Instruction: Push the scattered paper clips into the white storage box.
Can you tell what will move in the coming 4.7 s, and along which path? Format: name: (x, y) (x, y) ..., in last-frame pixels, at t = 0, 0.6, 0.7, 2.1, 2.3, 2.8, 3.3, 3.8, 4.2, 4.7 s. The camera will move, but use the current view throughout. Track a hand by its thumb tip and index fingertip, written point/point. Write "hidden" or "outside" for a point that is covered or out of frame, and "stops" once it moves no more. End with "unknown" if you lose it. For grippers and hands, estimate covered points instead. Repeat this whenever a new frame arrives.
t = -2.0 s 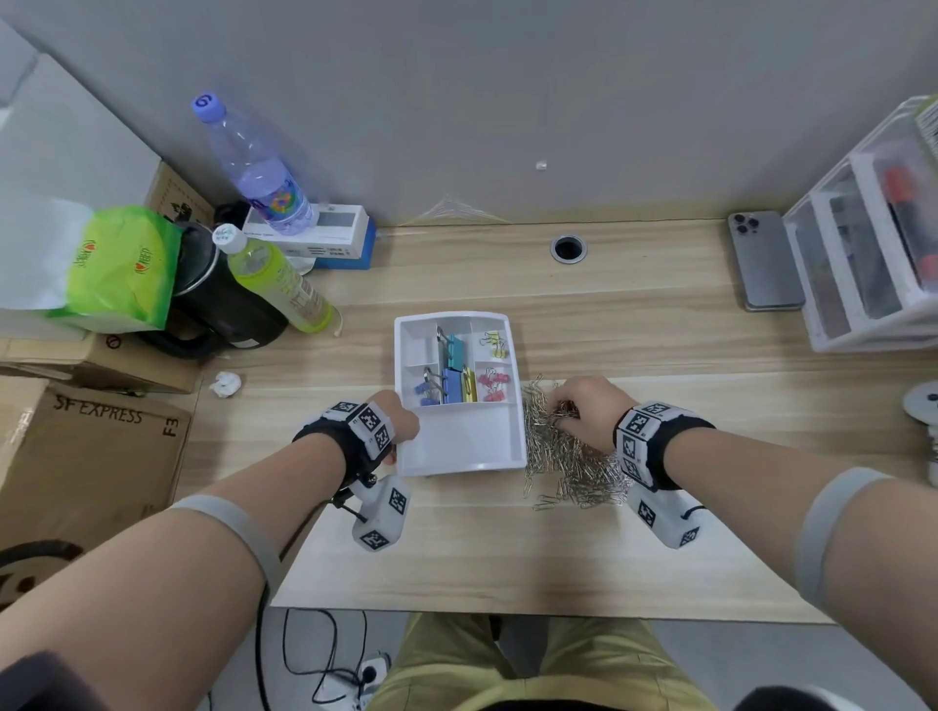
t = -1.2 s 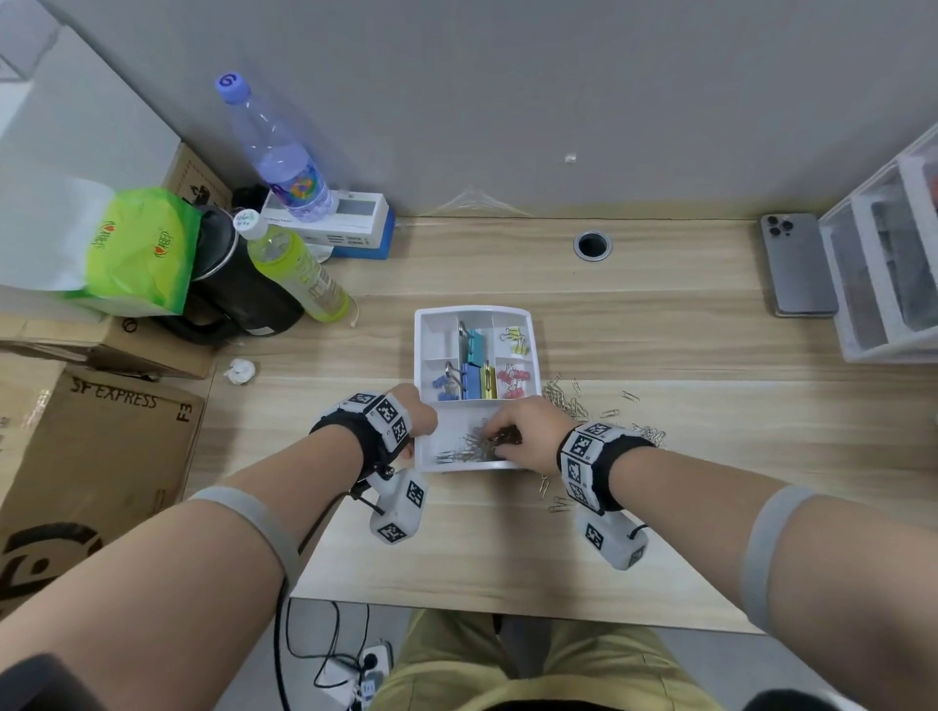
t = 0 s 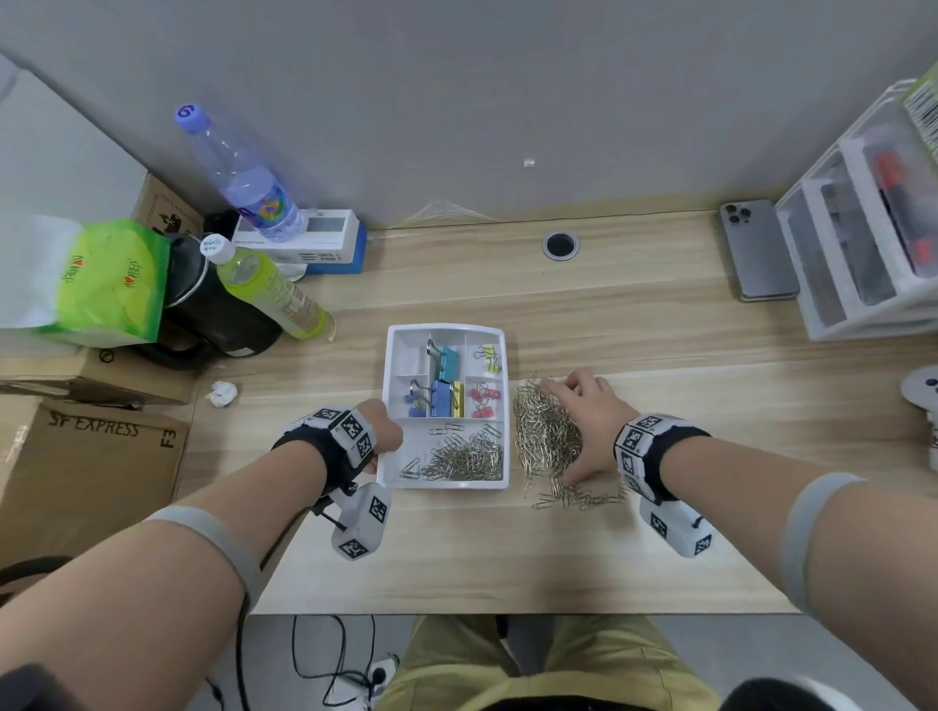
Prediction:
pile of silver paper clips: (547, 437) (552, 455) (552, 456) (559, 449) (570, 443) (552, 446) stops
right hand: (560, 486)/(541, 381) (538, 442)/(524, 411) (543, 438)/(525, 414) (538, 434)/(534, 376) (603, 492)/(582, 381) (559, 463)/(541, 410) (613, 443)/(640, 468) (610, 444)/(624, 481) (585, 444)/(579, 471) (649, 426)/(637, 426)

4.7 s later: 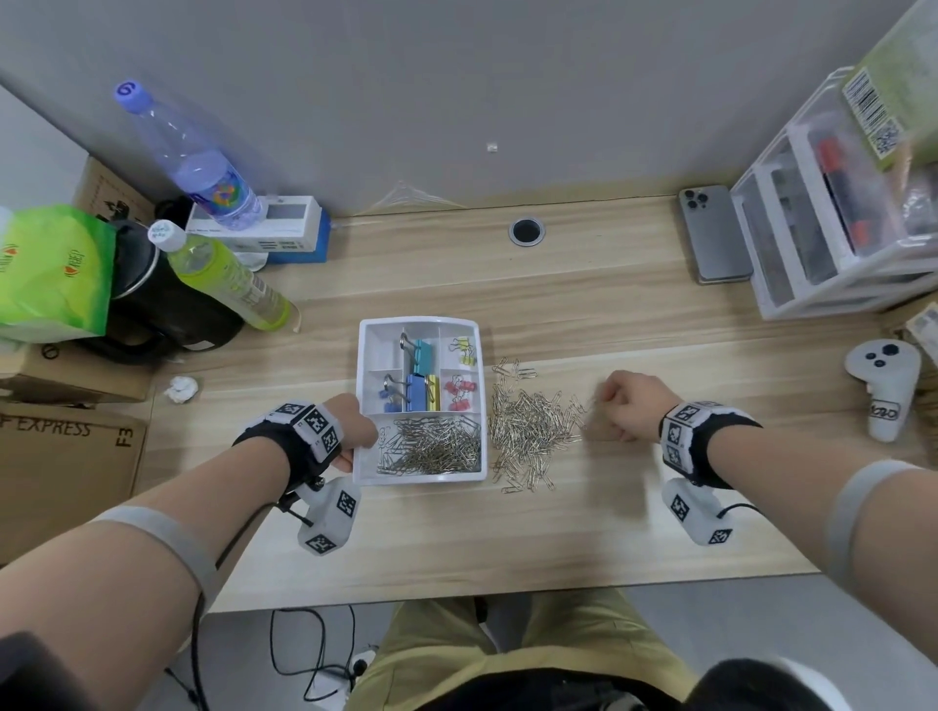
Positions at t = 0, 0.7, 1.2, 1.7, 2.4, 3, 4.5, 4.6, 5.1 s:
pile of silver paper clips: (528, 430) (513, 433) (508, 424) (517, 434) (536, 413) (517, 435) (516, 444) stops
right hand: (613, 406)/(603, 406) (525, 494)/(514, 395) (499, 446)/(497, 392) (520, 424)/(509, 412) (438, 452)/(429, 435) (509, 394)/(499, 357) (583, 410)/(566, 387) (617, 405)/(597, 392) (545, 468)/(532, 413)

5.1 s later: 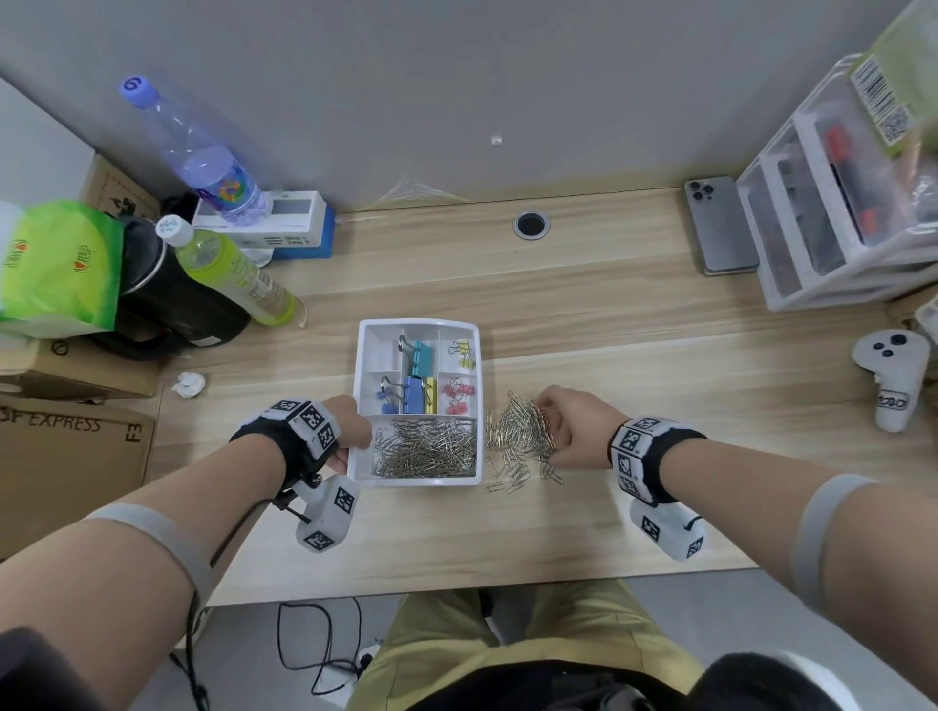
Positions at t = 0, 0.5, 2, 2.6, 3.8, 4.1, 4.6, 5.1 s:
pile of silver paper clips: (522, 437) (513, 434) (512, 423) (507, 416) (507, 441) (518, 440) (516, 441) (507, 446)
left hand: (360, 444)/(355, 442) (363, 450)/(358, 442) (380, 448)/(374, 443) (382, 446)/(375, 439) (359, 446)/(358, 448) stops
right hand: (552, 460)/(539, 406) (518, 462)/(512, 392) (515, 429)/(501, 418) (498, 422)/(488, 423) (519, 425)/(493, 422) (553, 411)/(540, 383) (539, 477)/(530, 436) (492, 504)/(498, 412)

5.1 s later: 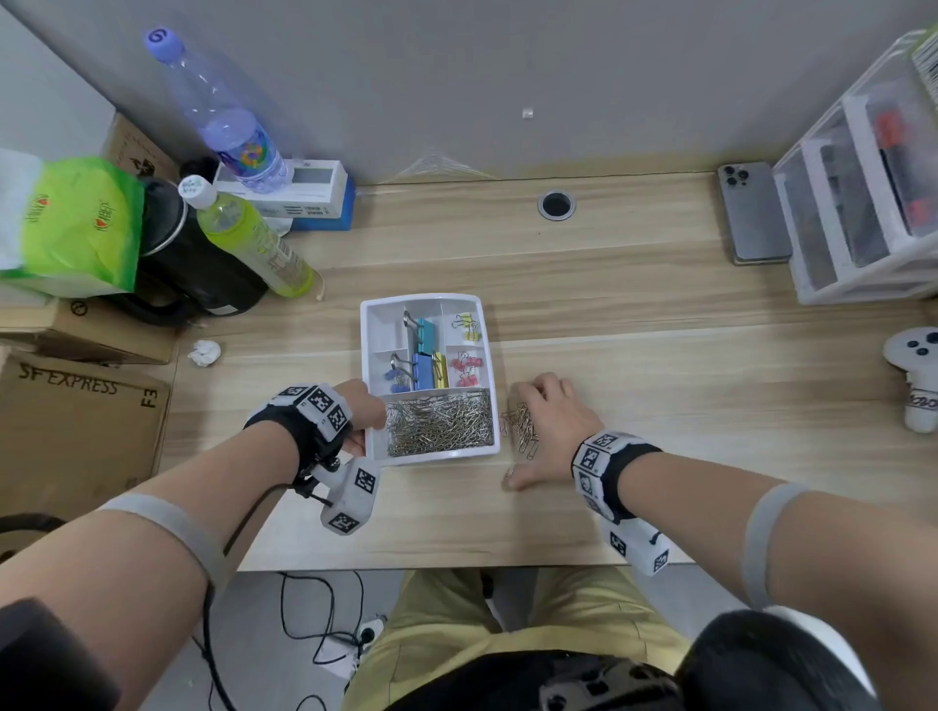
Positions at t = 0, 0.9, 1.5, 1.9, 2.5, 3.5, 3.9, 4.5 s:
pile of silver paper clips: (523, 428) (521, 423) (530, 425) (523, 431) (536, 426) (424, 425) (438, 423) (534, 425)
right hand: (507, 485)/(516, 394) (516, 432)/(512, 416) (516, 433)/(515, 418) (510, 461)/(506, 407) (529, 428)/(517, 428) (441, 434)/(432, 421) (507, 397)/(487, 386) (522, 452)/(522, 414)

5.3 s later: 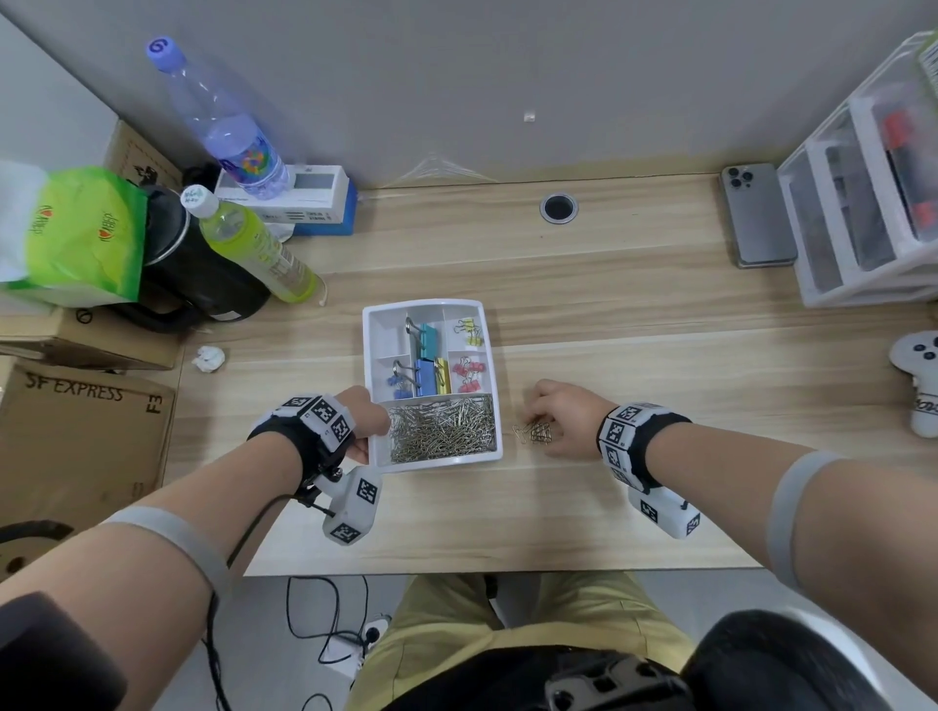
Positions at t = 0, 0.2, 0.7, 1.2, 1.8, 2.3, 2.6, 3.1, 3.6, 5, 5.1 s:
pile of silver paper clips: (541, 430) (542, 428) (534, 430) (481, 424) (445, 427) stops
right hand: (549, 443)/(527, 423) (545, 441)/(525, 426) (544, 430)/(545, 430) (489, 421)/(492, 423) (558, 423)/(551, 419) (528, 436)/(527, 428) (532, 433)/(522, 439) (527, 440)/(505, 430) (523, 441)/(512, 428) (526, 407)/(506, 408) (508, 404)/(491, 402)

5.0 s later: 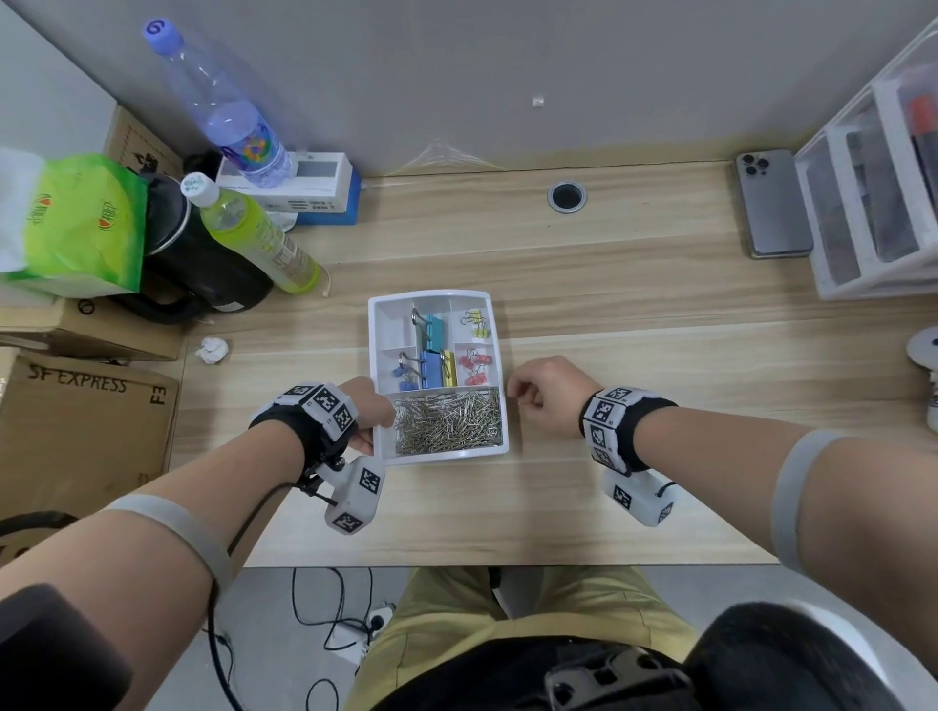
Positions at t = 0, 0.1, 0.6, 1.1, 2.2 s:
white compartment storage box: (437, 377) (437, 377) (459, 364) (478, 360) (484, 205)
left hand: (383, 421)/(383, 420) (386, 420)/(385, 415) (402, 398)/(397, 392) (414, 344)/(413, 351) (417, 198)/(405, 240)
right hand: (533, 401)/(512, 401) (514, 398)/(497, 395) (494, 387)/(487, 380) (557, 316)/(557, 301) (554, 229)/(564, 256)

